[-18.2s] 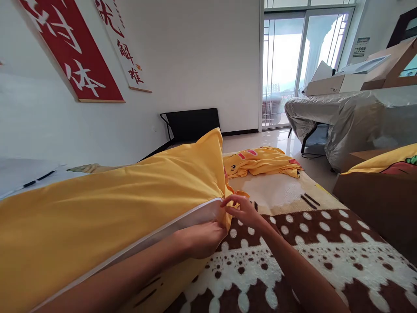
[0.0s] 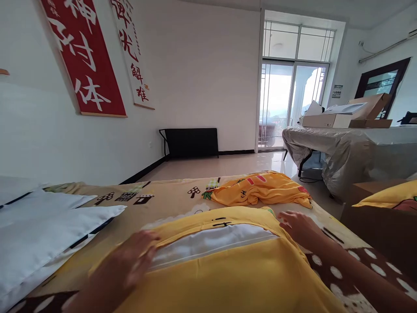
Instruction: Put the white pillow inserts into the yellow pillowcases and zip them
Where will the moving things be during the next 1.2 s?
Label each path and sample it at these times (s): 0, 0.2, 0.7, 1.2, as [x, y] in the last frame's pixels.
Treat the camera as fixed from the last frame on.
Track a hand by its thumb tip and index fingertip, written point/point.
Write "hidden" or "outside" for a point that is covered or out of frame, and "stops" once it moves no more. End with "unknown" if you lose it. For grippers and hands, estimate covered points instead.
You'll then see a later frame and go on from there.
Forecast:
yellow pillowcase: [212, 278] [217, 291] [193, 230] [198, 228]
white pillow insert: [208, 243] [181, 249] [181, 262] [197, 249]
left hand: [171, 250]/[182, 243] [255, 259]/[256, 248] [255, 287]/[245, 285] [276, 270]/[266, 268]
right hand: [281, 225]/[277, 223] [251, 235]/[247, 220] [258, 232]/[259, 229] [278, 220]/[270, 220]

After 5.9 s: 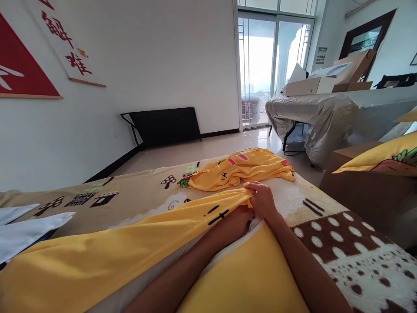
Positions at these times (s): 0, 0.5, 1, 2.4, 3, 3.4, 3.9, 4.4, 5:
white pillow insert: [156, 271] [157, 270] [152, 277] [150, 280] [150, 278] [150, 278] [153, 275] [154, 273] [154, 272]
left hand: [251, 220]/[257, 225] [252, 222]/[257, 217] [247, 211]/[251, 210] [246, 214]/[253, 208] [247, 215]/[254, 211] [248, 218]/[253, 217] [252, 213]/[252, 211] [240, 206]/[244, 204] [250, 212]/[252, 214]

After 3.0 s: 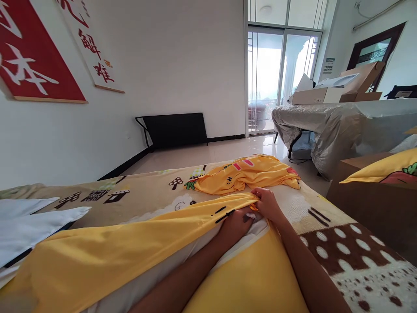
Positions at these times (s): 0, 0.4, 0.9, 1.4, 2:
left hand: [252, 219]/[258, 215] [252, 222]/[257, 221] [257, 217]/[257, 215] [245, 209]/[249, 208] [255, 216]/[257, 219]

